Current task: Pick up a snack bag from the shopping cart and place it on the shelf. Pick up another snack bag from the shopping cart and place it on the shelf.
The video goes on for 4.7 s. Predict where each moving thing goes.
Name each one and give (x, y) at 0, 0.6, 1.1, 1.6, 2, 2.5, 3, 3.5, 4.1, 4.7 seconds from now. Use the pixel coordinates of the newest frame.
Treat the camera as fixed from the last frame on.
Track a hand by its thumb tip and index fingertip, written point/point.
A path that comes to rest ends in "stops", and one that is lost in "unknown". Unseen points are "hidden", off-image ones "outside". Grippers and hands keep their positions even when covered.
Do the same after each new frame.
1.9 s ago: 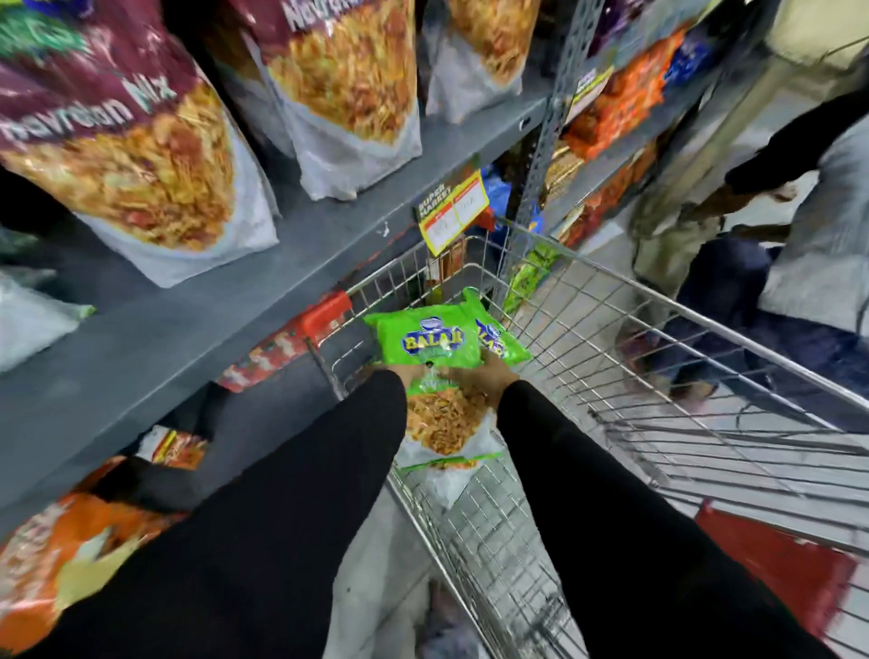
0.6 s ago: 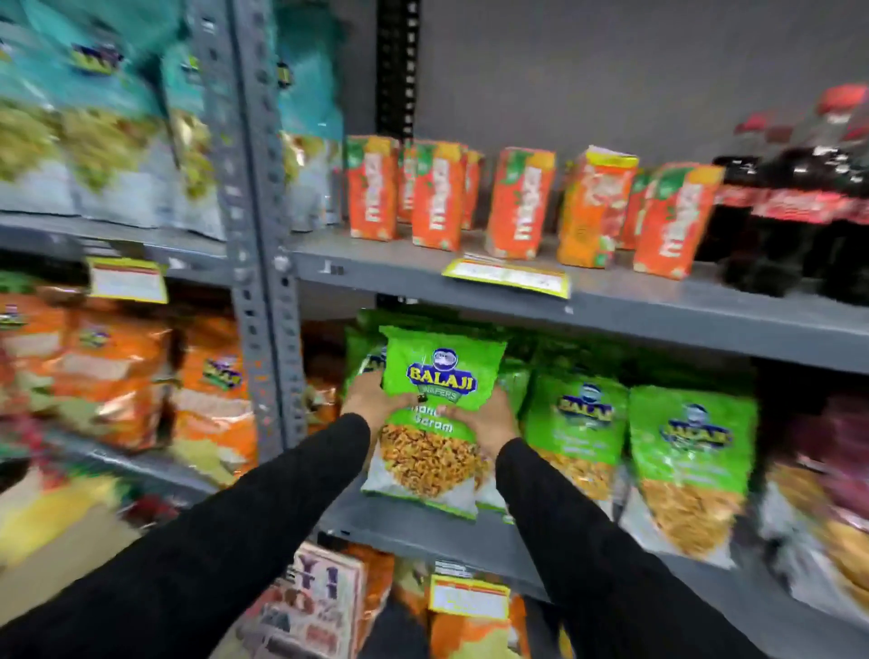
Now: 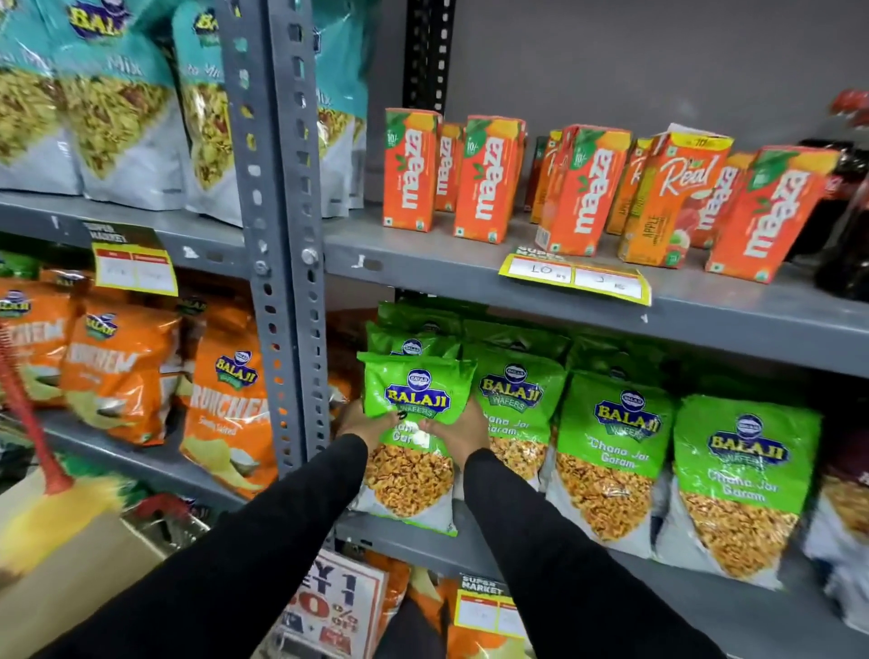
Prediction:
green Balaji snack bag: outside outside outside outside outside outside outside (634, 476) (564, 479) (570, 482)
left hand: (398, 418)/(380, 407) (422, 406)/(385, 400) (703, 517)/(633, 452) outside outside outside outside (612, 474)/(566, 425) (551, 470)/(498, 424) outside/(797, 488)
right hand: (414, 424)/(448, 395) (447, 423)/(483, 398) (774, 514)/(803, 496) outside outside outside outside (640, 468)/(685, 440) (570, 465)/(609, 437) outside

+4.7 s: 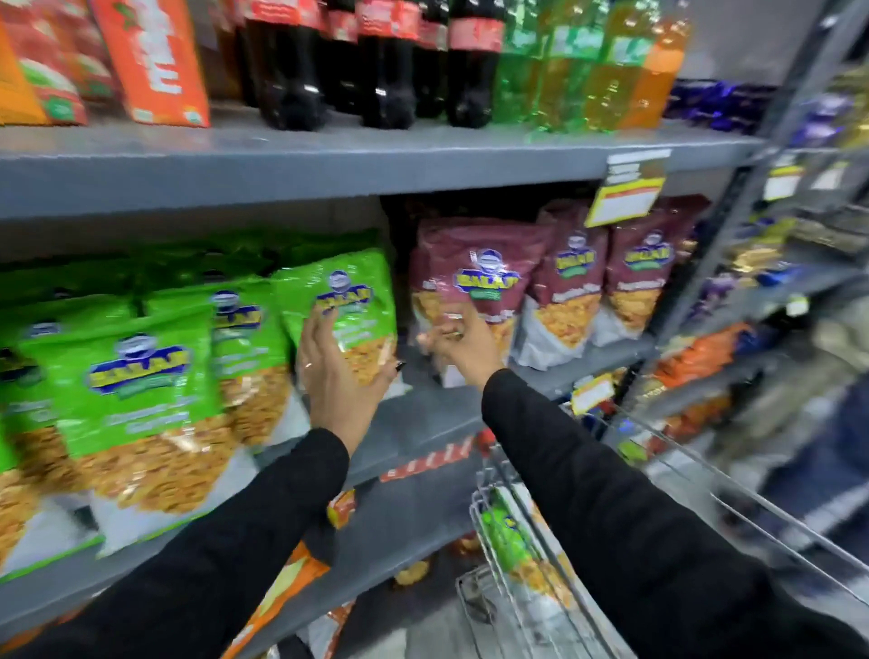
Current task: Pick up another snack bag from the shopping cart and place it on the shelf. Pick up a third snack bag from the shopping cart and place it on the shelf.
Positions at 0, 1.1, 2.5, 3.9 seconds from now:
green Balaji snack bag: hidden (562, 511) (469, 372) (316, 372)
left hand: (407, 365)/(353, 317) (565, 494)/(534, 476) (452, 365)/(435, 353) (344, 351)/(264, 305)
right hand: (434, 345)/(452, 322) (576, 500)/(567, 522) (473, 360)/(481, 332) (378, 364)/(398, 335)

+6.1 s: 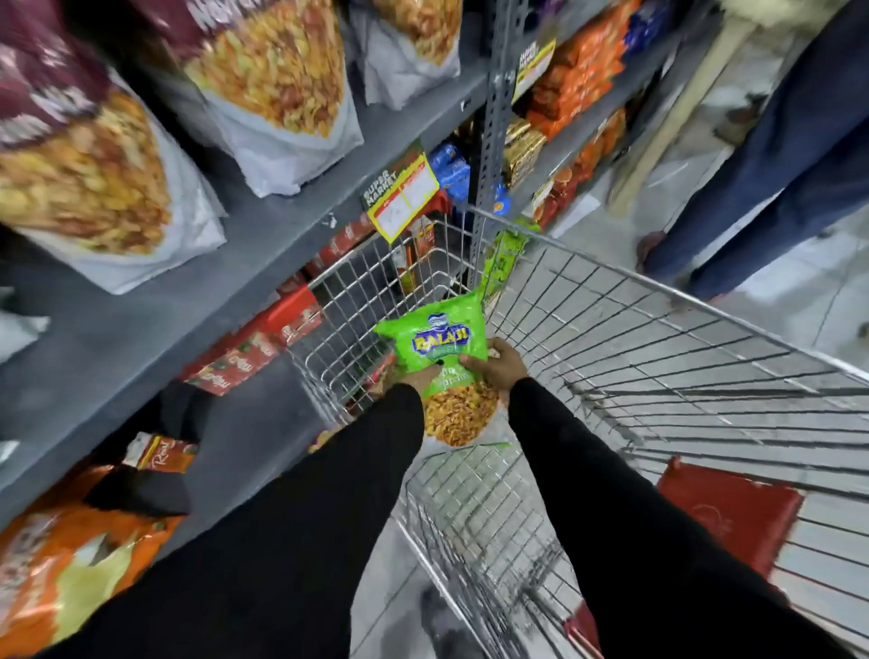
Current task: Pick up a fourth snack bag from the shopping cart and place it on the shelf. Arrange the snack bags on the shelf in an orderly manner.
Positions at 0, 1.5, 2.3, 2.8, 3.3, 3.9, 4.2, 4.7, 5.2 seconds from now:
green Balaji snack bag: (445, 371) outside (7, 244) (13, 239) (67, 224) stops
left hand: (442, 364)/(441, 369) outside outside outside outside unknown
right hand: (456, 364)/(477, 353) outside outside outside unknown

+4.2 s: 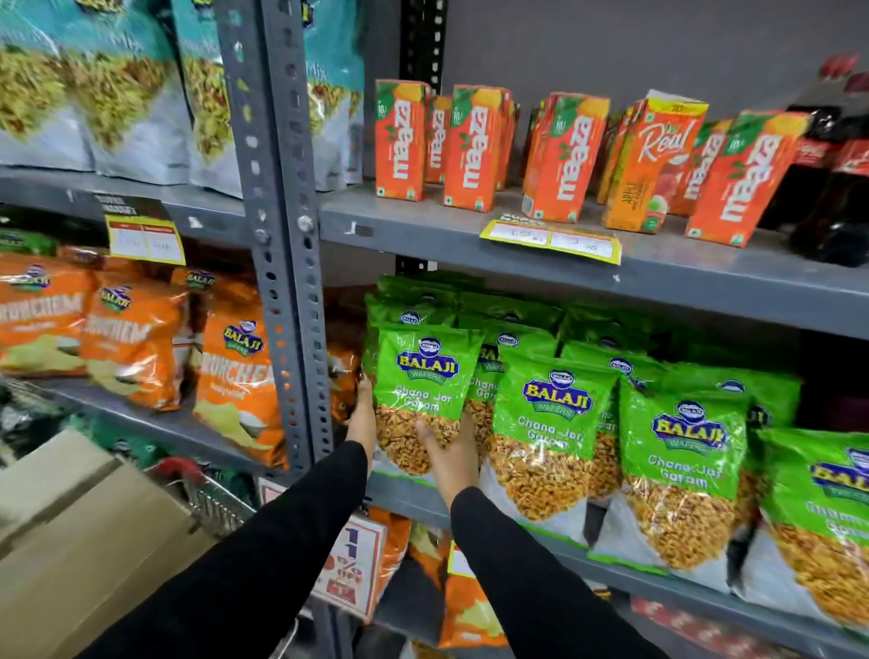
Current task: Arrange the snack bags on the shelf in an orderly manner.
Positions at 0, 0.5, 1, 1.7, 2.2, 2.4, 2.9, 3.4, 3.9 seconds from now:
green Balaji snack bag: (420, 401) (388, 389) (387, 385) (379, 396) stops
green Balaji snack bag: (547, 440) (547, 440) (547, 440) (547, 440) (519, 430) (487, 416) (486, 421) (491, 428) (491, 428)
left hand: (363, 369)/(369, 389) (340, 364)/(341, 387) (318, 388)/(363, 377) (512, 478)/(470, 427) (491, 483)/(456, 430) (462, 469)/(426, 417) (464, 478)/(424, 422) (507, 497)/(462, 437) (657, 547)/(616, 484)
right hand: (414, 419)/(464, 406) (385, 408)/(411, 401) (392, 405)/(416, 399) (553, 473)/(606, 445) (527, 506)/(560, 453) (498, 488)/(526, 436) (495, 492)/(525, 441) (569, 472)/(595, 437) (670, 551)/(728, 510)

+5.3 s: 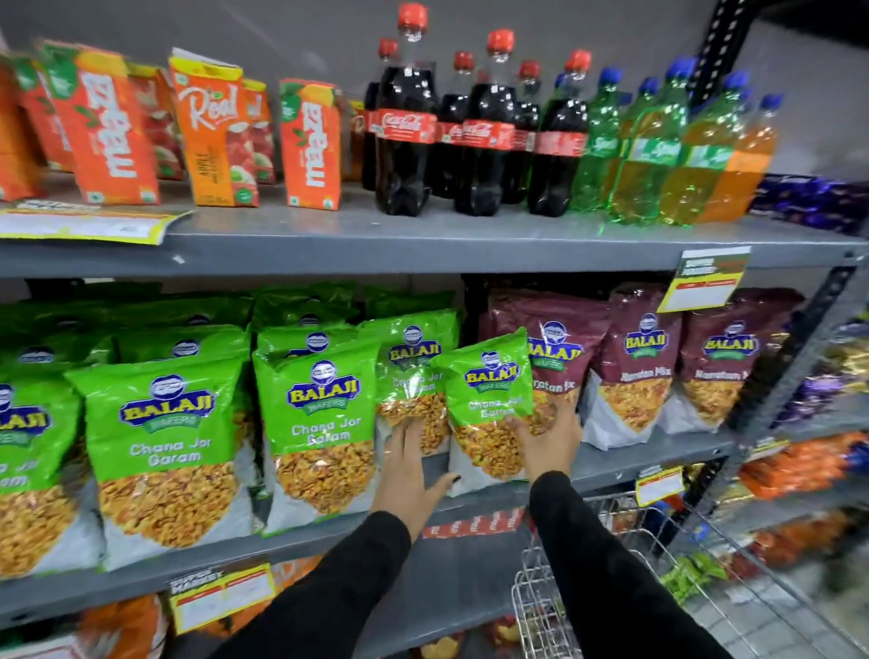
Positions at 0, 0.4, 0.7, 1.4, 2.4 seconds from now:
green Balaji snack bag: (489, 410) (483, 411) (443, 413) stops
left hand: (457, 464)/(425, 412) (480, 466)/(443, 424) (440, 464)/(398, 421) (438, 468)/(397, 428) (435, 457)/(399, 419)
right hand: (504, 421)/(539, 405) (493, 463)/(518, 423) (463, 466)/(476, 426) (404, 346)/(401, 343) (414, 328)/(411, 331)

